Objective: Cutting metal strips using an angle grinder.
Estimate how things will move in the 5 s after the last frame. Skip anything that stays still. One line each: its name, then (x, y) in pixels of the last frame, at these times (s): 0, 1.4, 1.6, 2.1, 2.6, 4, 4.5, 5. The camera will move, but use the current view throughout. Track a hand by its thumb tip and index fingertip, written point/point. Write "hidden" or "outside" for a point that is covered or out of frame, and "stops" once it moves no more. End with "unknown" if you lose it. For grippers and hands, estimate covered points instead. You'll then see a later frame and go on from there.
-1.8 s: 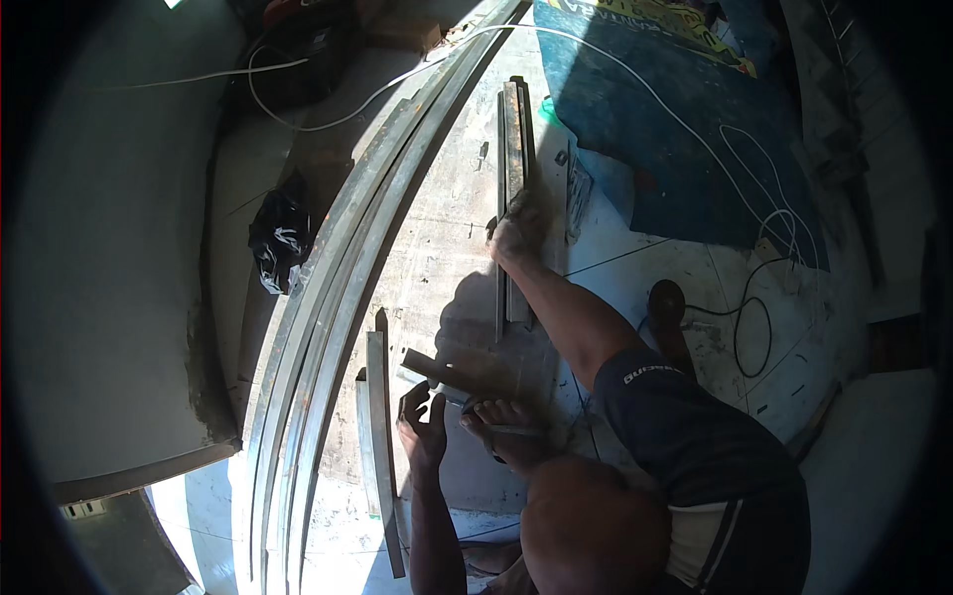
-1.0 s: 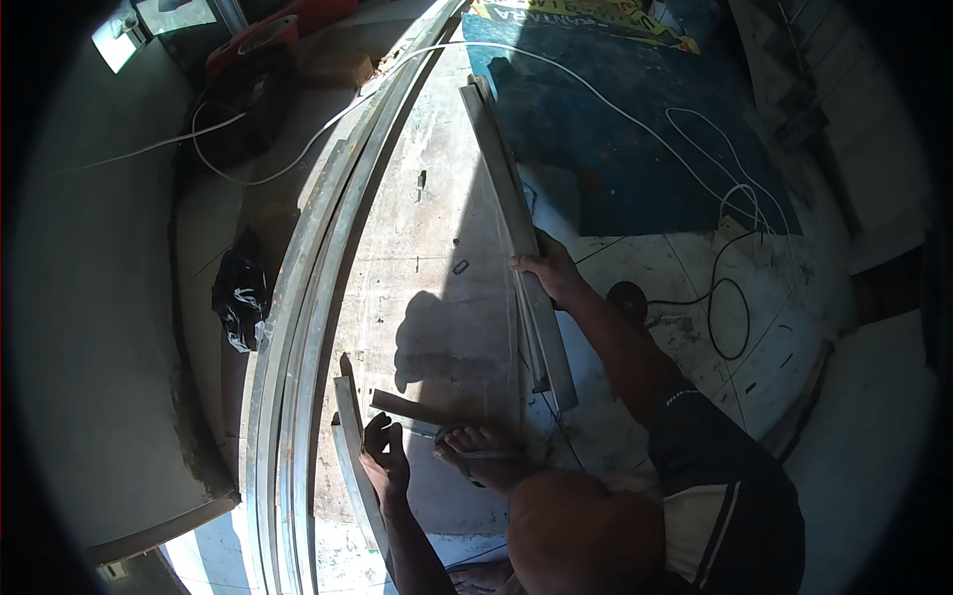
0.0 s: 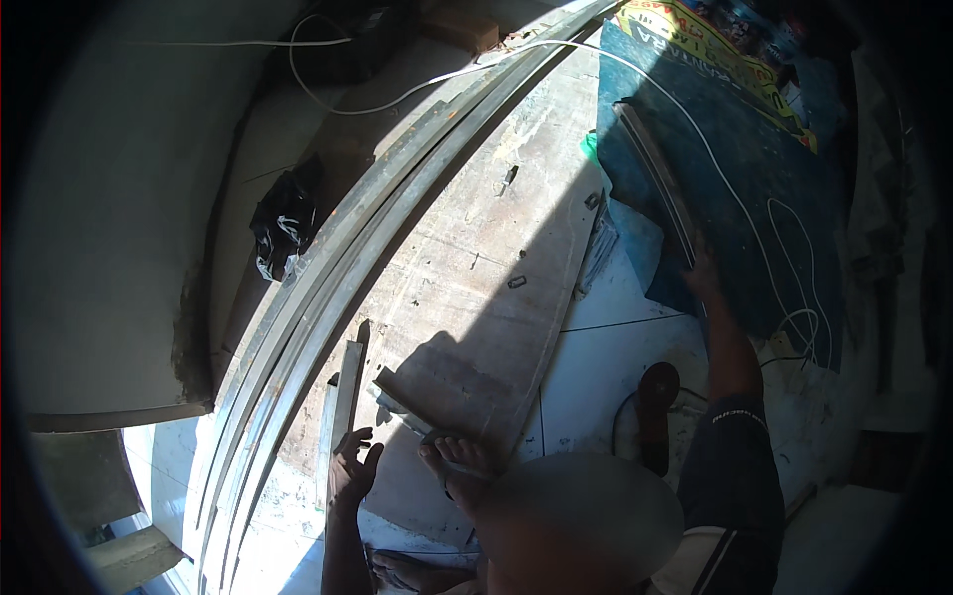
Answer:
bundle of short metal strips: (660, 186) hidden hidden hidden hidden (640, 266) stops
long metal strip with green mark: (362, 268) (230, 485) (281, 511) (274, 536) (246, 577) (258, 533) (254, 567) (236, 571)
left hand: (379, 447)/(369, 432) (323, 443)/(305, 438) (329, 471)/(310, 463) (327, 503)/(306, 497) (310, 531)/(293, 532) (325, 517)/(308, 515) (316, 526)/(302, 524) (287, 527)/(281, 526)
right hand: (680, 268)/(701, 226) (407, 332)/(362, 291) (457, 286)/(414, 256) (458, 315)/(430, 295) (400, 415)/(393, 377) (418, 379)/(412, 317) (452, 313)/(452, 273) (450, 330)/(424, 320)

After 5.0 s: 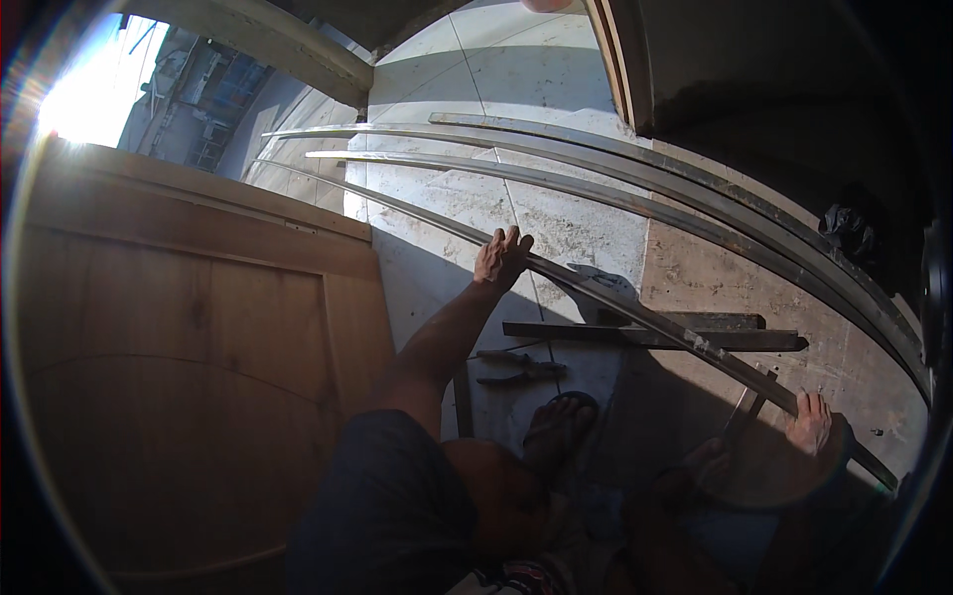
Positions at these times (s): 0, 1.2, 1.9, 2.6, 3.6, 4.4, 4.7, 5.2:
long metal strip with green mark: (543, 266) (533, 262) (525, 258) (541, 282) (614, 311) (643, 323) (665, 336) (747, 408)
red angle grinder: hidden hidden hidden hidden outside (699, 589) (700, 589) (807, 535)
left hand: (526, 254)/(524, 245) (519, 250)/(515, 246) (516, 260)/(509, 247) (627, 323)/(624, 306) (558, 299)/(553, 279) (641, 318)/(601, 310) (661, 328)/(625, 325) (714, 416)/(729, 390)
right hand: (791, 415)/(801, 391) (805, 417)/(827, 402) (794, 418)/(802, 408) (670, 386)/(699, 345) (677, 387)/(713, 358) (683, 573)/(687, 584) (692, 571)/(688, 574) (786, 502)/(798, 489)

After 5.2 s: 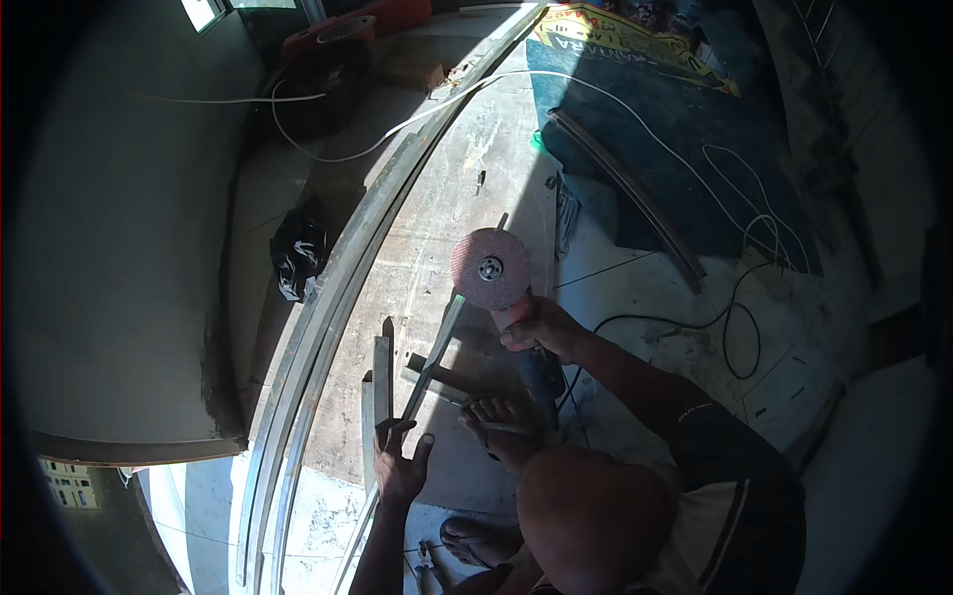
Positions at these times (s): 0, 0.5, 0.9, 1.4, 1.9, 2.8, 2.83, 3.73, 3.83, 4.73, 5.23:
long metal strip with green mark: (402, 424) (339, 472) (339, 472) (339, 472) (327, 475) (374, 454) (377, 453) (387, 491) stops
red angle grinder: (514, 315) (415, 355) (436, 349) (439, 308) (497, 304) (526, 291) (525, 289) (499, 281) (499, 281) (498, 284) (493, 287)
left hand: (427, 438)/(408, 422) (456, 428)/(458, 417) (467, 392)/(473, 395) (475, 347)/(483, 352) (453, 390)/(425, 371) (403, 453)/(390, 458) (404, 455)/(390, 458) (410, 495)/(396, 490) (410, 494)/(395, 489) (412, 496)/(397, 494) (417, 500)/(394, 491)
right hand: (502, 336)/(499, 315) (411, 366)/(404, 364) (471, 335)/(445, 341) (478, 287)/(451, 296) (495, 308)/(498, 303) (555, 312)/(544, 296) (555, 307)/(543, 291) (539, 289)/(516, 273) (540, 289)/(516, 274) (540, 291)/(512, 275) (537, 295)/(507, 281)

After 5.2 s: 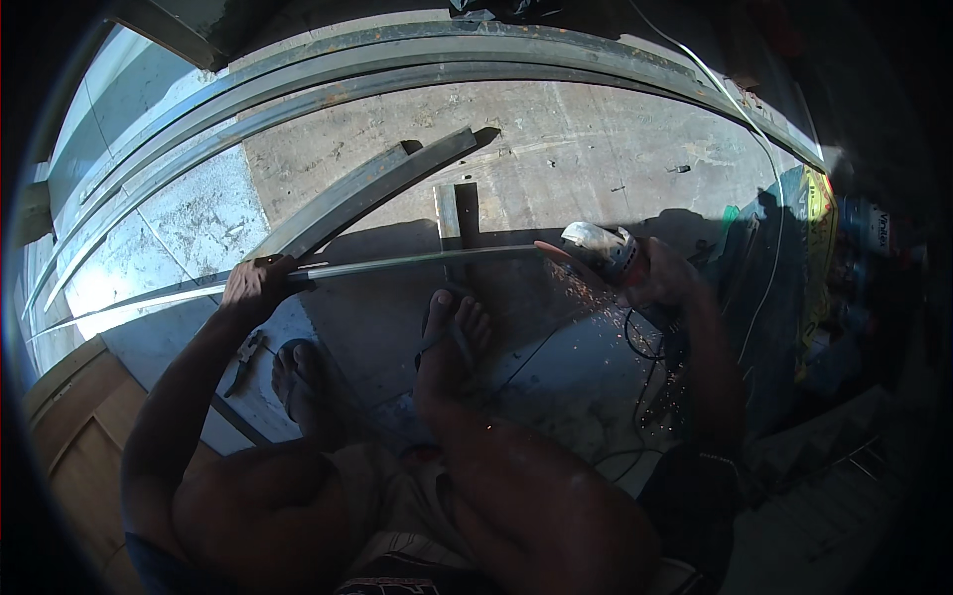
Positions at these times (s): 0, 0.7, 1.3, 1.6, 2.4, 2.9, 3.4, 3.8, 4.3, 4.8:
right hand: (623, 308)/(612, 256) (614, 318)/(605, 272) (614, 316)/(603, 270) (614, 317)/(602, 275) (619, 317)/(607, 275) (616, 317)/(605, 273) (616, 318)/(603, 270) (618, 317)/(604, 273) (619, 314)/(605, 266) (621, 313)/(611, 264)

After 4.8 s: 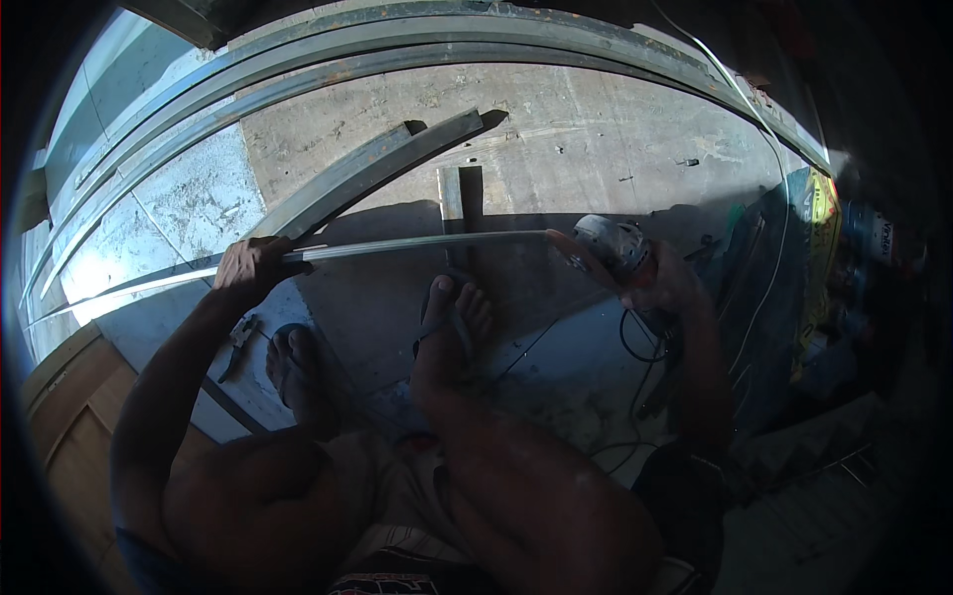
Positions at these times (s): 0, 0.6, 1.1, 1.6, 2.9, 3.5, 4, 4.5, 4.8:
right hand: (626, 306)/(617, 255) (625, 308)/(613, 256) (625, 307)/(612, 253) (624, 307)/(611, 254) (612, 308)/(607, 263) (615, 314)/(608, 269) (605, 314)/(600, 267) stops

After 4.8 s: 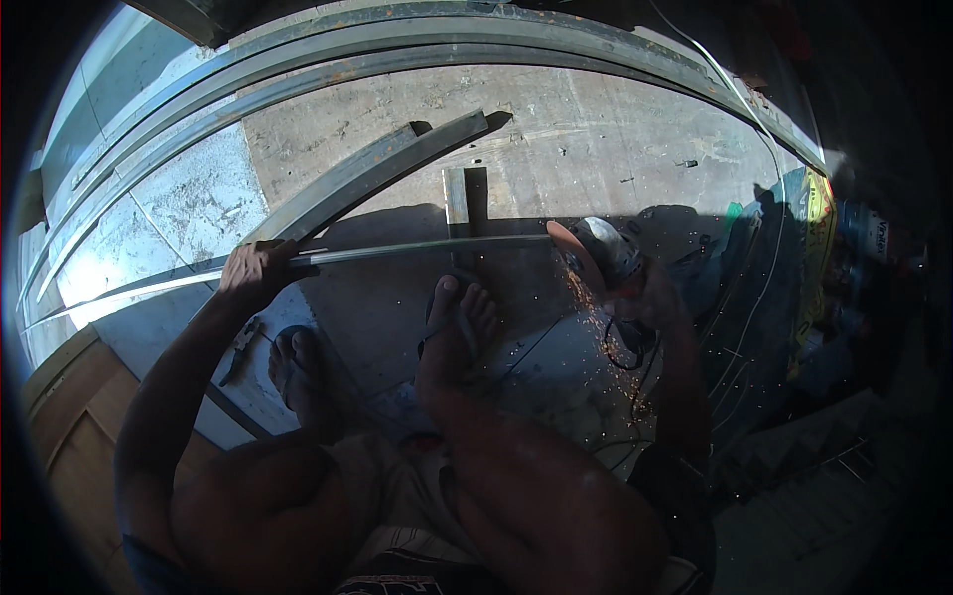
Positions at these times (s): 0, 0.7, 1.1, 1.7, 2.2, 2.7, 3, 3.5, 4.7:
long metal strip with green mark: (296, 260) (295, 262) (298, 261) (303, 262) (322, 250) (341, 242) stops
red angle grinder: (618, 272) (619, 271) (622, 288) (631, 296) (615, 307) (618, 298) (617, 295) stops
left hand: (302, 272)/(291, 242) (306, 273)/(289, 243) (309, 272)/(295, 241) (296, 267)/(289, 235) (336, 267)/(315, 230) (360, 265)/(336, 228) (362, 263)/(338, 230) (354, 266)/(339, 220) (359, 264)/(340, 228)
right hand: (606, 312)/(604, 260) (608, 310)/(606, 256) (613, 320)/(618, 271) (617, 332)/(619, 292) (596, 335)/(602, 312) (598, 317)/(607, 301) (597, 311)/(606, 295) (597, 305)/(605, 288) (602, 305)/(612, 289)

